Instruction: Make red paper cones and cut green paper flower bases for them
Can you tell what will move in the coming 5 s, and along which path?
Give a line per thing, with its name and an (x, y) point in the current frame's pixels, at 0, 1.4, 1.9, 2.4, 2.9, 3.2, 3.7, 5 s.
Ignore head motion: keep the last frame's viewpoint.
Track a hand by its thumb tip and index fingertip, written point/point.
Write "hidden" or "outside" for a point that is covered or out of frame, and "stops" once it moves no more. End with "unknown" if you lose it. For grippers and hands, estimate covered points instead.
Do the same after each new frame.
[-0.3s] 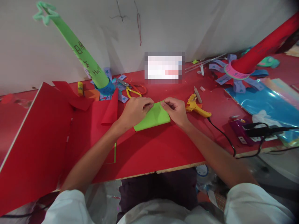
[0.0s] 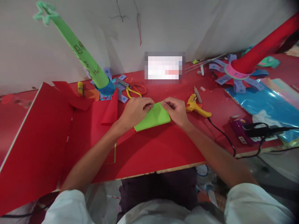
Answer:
green paper sheet: (153, 118) (160, 103) (160, 103) (158, 103) (156, 108) (154, 117) (155, 102) (151, 105)
left hand: (150, 106)/(154, 108) (142, 93)/(145, 93) (144, 94)/(145, 92) (142, 94)/(143, 92) (145, 100)/(145, 99) (149, 107)/(148, 110) (145, 97)/(140, 103) (143, 98)/(144, 101)
right hand: (160, 102)/(163, 108) (177, 90)/(176, 98) (177, 90)/(176, 99) (174, 91)/(172, 96) (170, 95)/(168, 99) (162, 102)/(160, 106) (164, 101)/(156, 100) (163, 100)/(163, 103)

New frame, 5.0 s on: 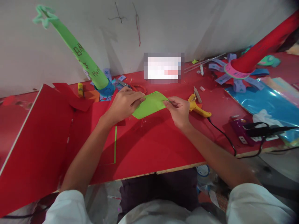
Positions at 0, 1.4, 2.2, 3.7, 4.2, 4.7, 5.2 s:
green paper sheet: (150, 105) (152, 106) (154, 106) (157, 98) (153, 92) (153, 102) (151, 105)
left hand: (142, 99)/(143, 102) (143, 97)/(146, 100) (144, 97)/(147, 100) (143, 94)/(141, 101) (140, 89)/(134, 98) (143, 98)/(134, 103) (143, 99)/(134, 104)
right hand: (163, 100)/(163, 103) (162, 101)/(173, 111) (153, 110)/(149, 109) unknown

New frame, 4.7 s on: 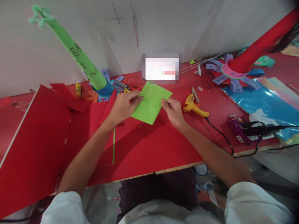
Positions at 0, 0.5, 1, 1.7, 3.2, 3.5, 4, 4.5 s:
green paper sheet: (151, 103) (149, 105) (151, 104) (145, 124) (137, 107) (139, 110) (143, 110) (150, 108)
left hand: (142, 98)/(133, 104) (141, 99)/(132, 104) (141, 98)/(135, 104) (147, 104)/(156, 101) (131, 90)/(132, 96) (126, 87)/(127, 91) (131, 94)/(133, 94) (143, 99)/(141, 99)
right hand: (160, 99)/(166, 109) (168, 96)/(169, 106) (161, 99)/(168, 110) (150, 118)/(157, 122) (156, 104)/(156, 113) (162, 102)/(155, 106) (157, 102)/(163, 112) (163, 100)/(157, 104)

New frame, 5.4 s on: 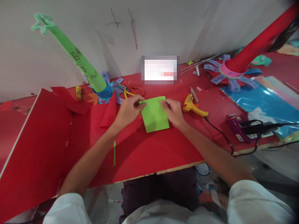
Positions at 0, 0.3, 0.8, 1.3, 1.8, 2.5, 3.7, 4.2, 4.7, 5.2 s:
green paper sheet: (155, 114) (154, 114) (154, 116) (156, 116) (157, 116) (153, 110) (150, 117) (145, 103) (157, 93) (160, 98)
left hand: (145, 104)/(144, 104) (145, 103)/(144, 104) (145, 104)/(143, 105) (145, 102)/(143, 105) (142, 101)/(139, 99) (146, 105)/(140, 110) (141, 103)/(135, 108) (134, 95)/(127, 99) (144, 109)/(143, 117) (135, 104)/(145, 95)
right hand: (160, 100)/(168, 109) (160, 100)/(167, 109) (160, 100)/(166, 109) (163, 99)/(168, 108) (164, 98)/(169, 107) (155, 105)/(159, 112) (150, 113)/(158, 117) (153, 108)/(156, 110) (157, 102)/(159, 101) unknown

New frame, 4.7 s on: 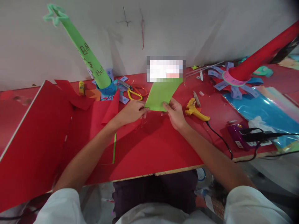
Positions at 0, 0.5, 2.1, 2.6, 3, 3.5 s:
green paper sheet: (162, 94) (164, 99) (118, 51) (126, 32) (140, 41) (135, 48)
scissors with red and yellow handles: (131, 90) (131, 90) hidden (153, 105) (158, 102) (157, 111)
left hand: (148, 109)/(146, 117) (139, 103)/(150, 95) (121, 76)/(110, 95) (130, 78)/(123, 97) (144, 80)/(139, 98) (143, 87)/(138, 98)

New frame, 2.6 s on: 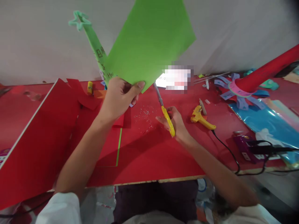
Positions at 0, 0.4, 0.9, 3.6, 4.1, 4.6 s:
green paper sheet: (149, 40) (159, 49) (153, 55) (164, 64) stops
scissors with red and yellow handles: (164, 110) (174, 107) (173, 115) (177, 113) (176, 113) (173, 113)
left hand: (146, 83)/(135, 100) (158, 86)/(150, 102) (156, 92)/(150, 102) (158, 91)/(151, 100) (157, 87)/(150, 94) (154, 85)/(149, 92)
right hand: (155, 117)/(166, 113) (171, 116)/(165, 123) (168, 124)/(158, 123) (164, 119)/(166, 123) (163, 120)/(169, 124) (163, 121)/(166, 124)

